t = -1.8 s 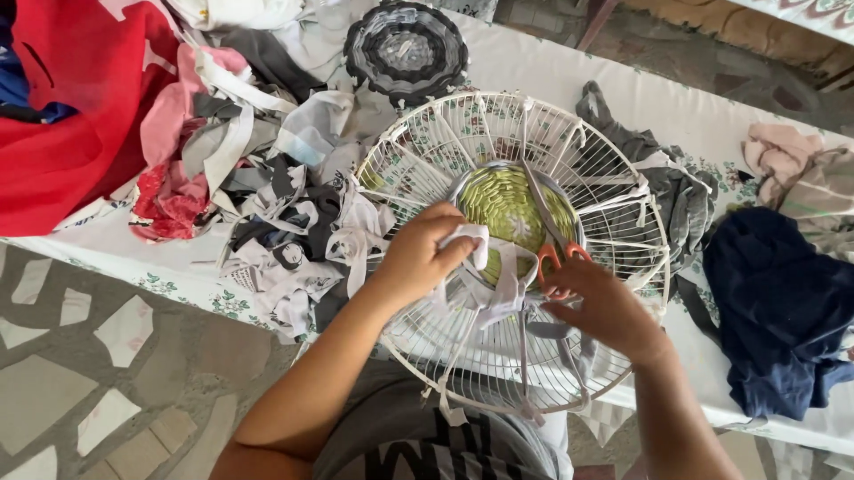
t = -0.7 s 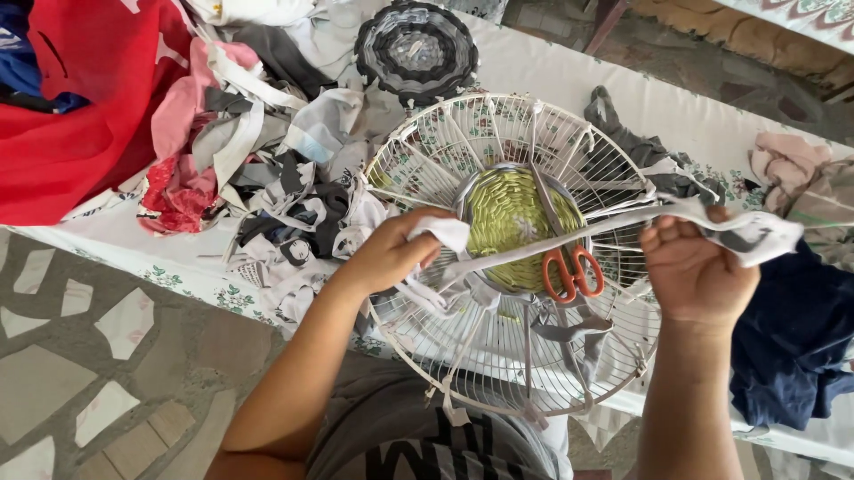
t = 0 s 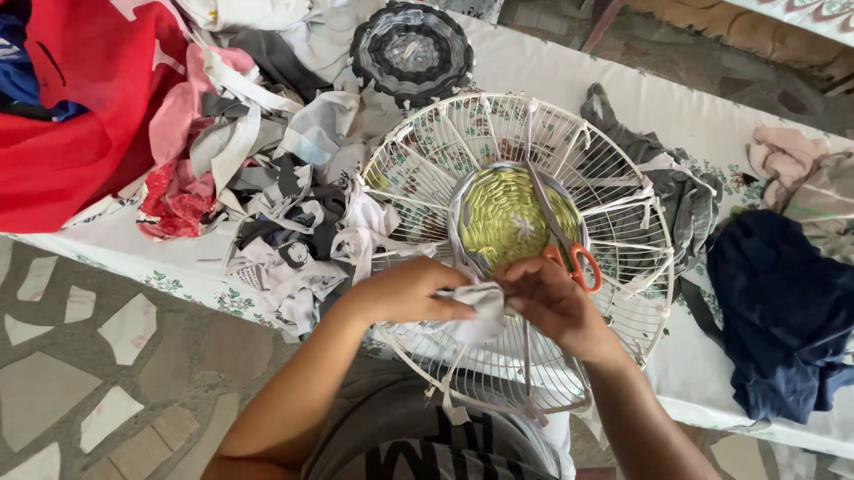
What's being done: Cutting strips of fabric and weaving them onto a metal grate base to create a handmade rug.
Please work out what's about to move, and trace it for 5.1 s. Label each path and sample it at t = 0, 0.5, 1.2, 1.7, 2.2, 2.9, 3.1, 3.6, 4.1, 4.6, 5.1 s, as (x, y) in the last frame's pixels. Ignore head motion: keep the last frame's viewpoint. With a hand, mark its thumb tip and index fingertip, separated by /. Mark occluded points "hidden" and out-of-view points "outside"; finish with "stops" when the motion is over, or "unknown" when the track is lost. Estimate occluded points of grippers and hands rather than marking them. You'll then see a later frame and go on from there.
long white fabric strip: (478, 304) (457, 311) (524, 268) (522, 258) (518, 267) (513, 260) (513, 259) (519, 255) (514, 254) (506, 260) (478, 270)
left hand: (470, 316)/(464, 303) (450, 330)/(439, 311) (510, 280)/(515, 265) (506, 255)/(514, 242) (524, 269)/(506, 261) (507, 258)/(514, 245) (512, 255)/(516, 242) (513, 255)/(520, 248) (512, 261)/(514, 250) (516, 270)/(514, 257) (490, 255)/(488, 243)
right hand: (508, 308)/(506, 288) (502, 302)/(513, 302) (549, 263)/(546, 259) (546, 256)/(544, 253) (544, 268)/(537, 253) (530, 262)/(534, 249) (527, 265)/(535, 251) (522, 263)/(533, 254) (527, 263)/(529, 246) (523, 256)/(524, 258) (551, 280)/(558, 247)

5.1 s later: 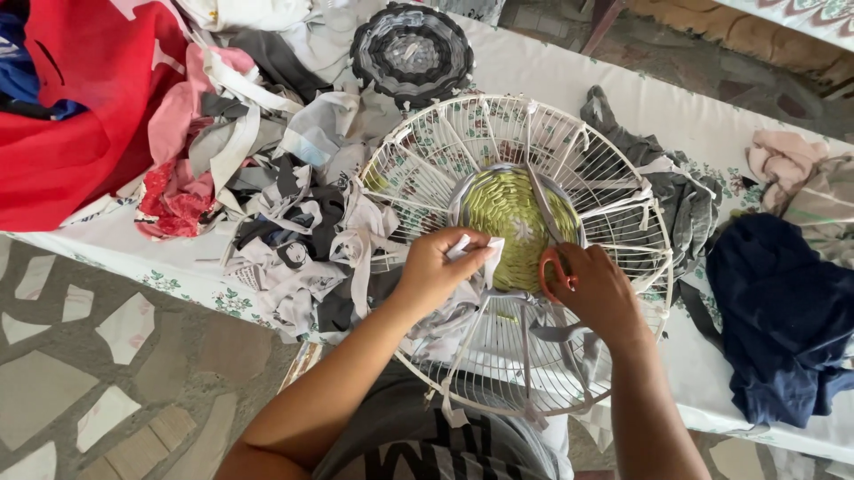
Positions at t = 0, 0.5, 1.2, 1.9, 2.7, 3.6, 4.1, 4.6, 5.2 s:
orange-handled scissors: (555, 237) (560, 245) (513, 277) (514, 276) (517, 277) (545, 234) stops
long white fabric strip: (478, 269) (467, 261) (464, 264) (466, 264) (466, 263) (466, 294) (478, 275) (504, 278) (503, 295)
left hand: (490, 254)/(488, 243) (476, 235)/(473, 225) (471, 238)/(468, 232) (472, 238)/(470, 232) (473, 237)/(469, 233) (479, 227)/(497, 217) (461, 237)/(523, 209) (503, 286)/(503, 264) (503, 293)/(506, 288)
right hand: (551, 279)/(558, 246) (561, 300)/(565, 246) (514, 331)/(519, 263) (519, 327)/(522, 268) (530, 325)/(522, 267) (530, 277)/(526, 261) (492, 277)/(504, 272) (518, 281)/(508, 278) (531, 292)/(535, 288)

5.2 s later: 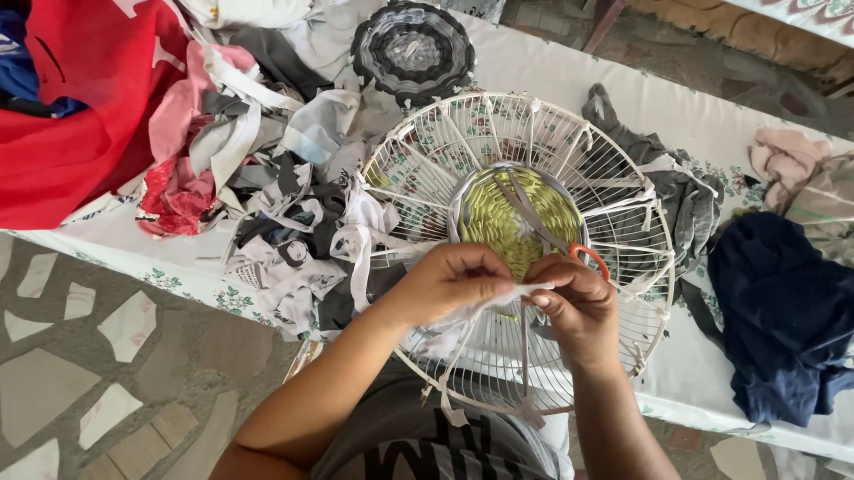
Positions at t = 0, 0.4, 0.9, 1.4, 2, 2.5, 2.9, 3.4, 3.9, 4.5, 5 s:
orange-handled scissors: (546, 235) (546, 235) (546, 235) (546, 235) (546, 235) (546, 235) (546, 235) (546, 239) (547, 244) (517, 274) (508, 277)
long white fabric strip: (504, 296) (498, 283) (509, 275) (512, 278) (514, 273) (515, 284) (514, 280) (475, 297) (468, 287) (454, 278) (452, 275)
left hand: (504, 293)/(508, 289) (508, 299)/(505, 281) (499, 274)/(503, 271) (509, 272)/(512, 267) (514, 279)/(513, 270) (507, 288)/(508, 278) (511, 296)/(511, 273) (493, 277)/(497, 267) (489, 268)/(487, 256) (458, 237)/(458, 228) (455, 236)/(457, 232)
right hand: (532, 293)/(536, 289) (516, 290)/(515, 287) (510, 284)/(515, 278) (516, 277)/(525, 277) (536, 277)/(519, 266) (526, 286)/(522, 270) (515, 283)/(521, 283) (565, 269)/(573, 240) (552, 294)/(566, 245) (531, 328)/(533, 264) (515, 335)/(519, 265)

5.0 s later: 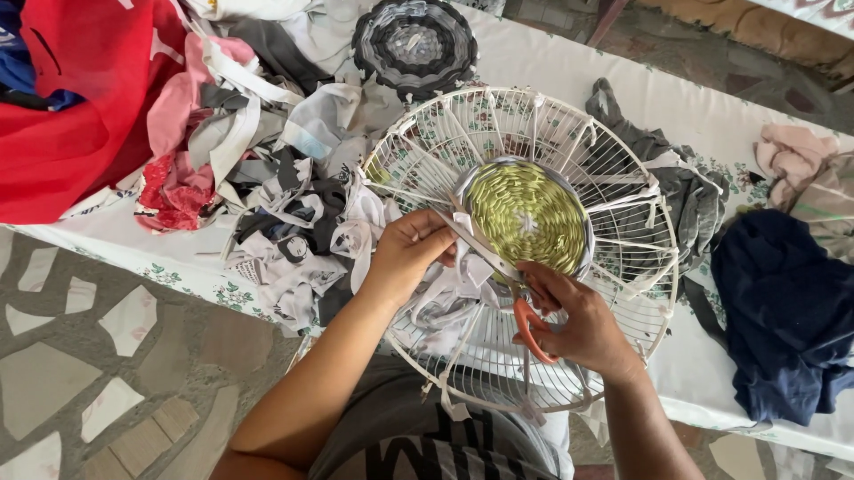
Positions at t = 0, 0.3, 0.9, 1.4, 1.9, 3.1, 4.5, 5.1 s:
orange-handled scissors: (510, 276) (509, 275) (508, 276) (511, 281) (510, 281) (538, 233) stops
long white fabric strip: (454, 273) (455, 274) (455, 274) (456, 274) (455, 274) (503, 302) (509, 303) (515, 296)
left hand: (457, 235)/(459, 230) (455, 235)/(457, 230) (455, 237)/(457, 232) (457, 236)/(457, 231) (455, 234)/(455, 230) (503, 290)/(505, 289) (511, 304)/(510, 294) (511, 299)/(509, 283)
right hand: (516, 334)/(521, 264) (517, 323)/(517, 261) (515, 324)/(514, 267) (517, 327)/(517, 273) (513, 328)/(517, 272) (522, 298)/(515, 292) (526, 295)/(528, 293) (532, 280)/(527, 282)

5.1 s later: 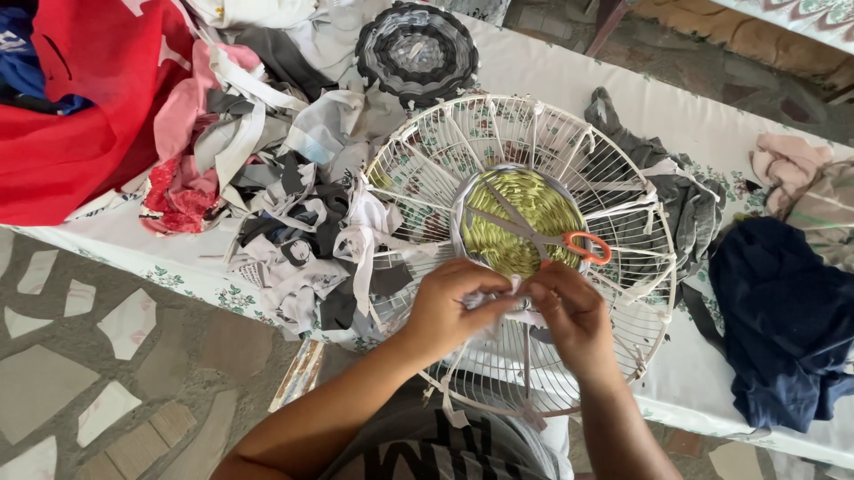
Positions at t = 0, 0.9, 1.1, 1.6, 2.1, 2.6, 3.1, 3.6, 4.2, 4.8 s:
orange-handled scissors: (538, 239) (547, 246) (552, 252) (559, 267) (529, 298) (516, 300) (512, 298) (514, 298) (518, 301) (549, 241)
long white fabric strip: (515, 301) (469, 293) (466, 289) (463, 284) (460, 285) (464, 289) (462, 292) (460, 292) stops
left hand: (511, 303)/(509, 288) (479, 276)/(480, 266) (472, 267)/(474, 256) (465, 264)/(467, 254) (463, 264)/(467, 253) (466, 269)/(470, 254) (469, 273)/(470, 259) (465, 273)/(466, 264) (466, 272)/(467, 267) (465, 281)/(459, 266)
right hand: (532, 285)/(527, 287) (563, 275)/(568, 264) (560, 297)/(567, 270) (571, 301)/(569, 262) (532, 340)/(532, 284) (516, 346)/(517, 288) (512, 346)/(516, 287) (514, 352)/(520, 293) (519, 348)/(524, 296) (554, 268)/(563, 250)

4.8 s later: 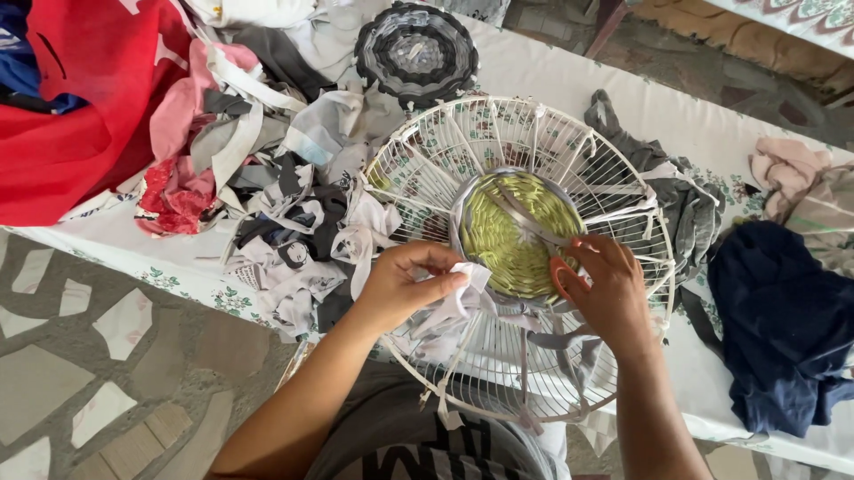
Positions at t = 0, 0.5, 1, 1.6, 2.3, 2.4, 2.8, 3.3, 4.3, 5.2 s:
long white fabric strip: (456, 299) (438, 292) (452, 297) (481, 303) (493, 304) (494, 302) (504, 299) (510, 297) (513, 297) (500, 312)
pale fabric strip tail of the weaving: (519, 320) (519, 320) (525, 317) (533, 294) (529, 304) (528, 304) (524, 300) (527, 291) (525, 290) (512, 308)
left hand: (465, 283)/(459, 267) (434, 269)/(442, 262) (452, 279)/(459, 270) (507, 311)/(510, 306) (498, 295)/(505, 275) (498, 293)/(501, 269) (506, 297)/(513, 286) (502, 302)/(508, 295) (512, 305)/(517, 299) (500, 310)/(499, 301)
right hand: (554, 269)/(563, 251) (532, 297)/(518, 291) (515, 326)/(507, 309) (535, 310)/(542, 299) (528, 303)/(519, 316) (522, 305)/(518, 317) (530, 304)/(518, 301) (520, 303)/(532, 271) (528, 301)/(541, 270) (511, 325)/(526, 313)

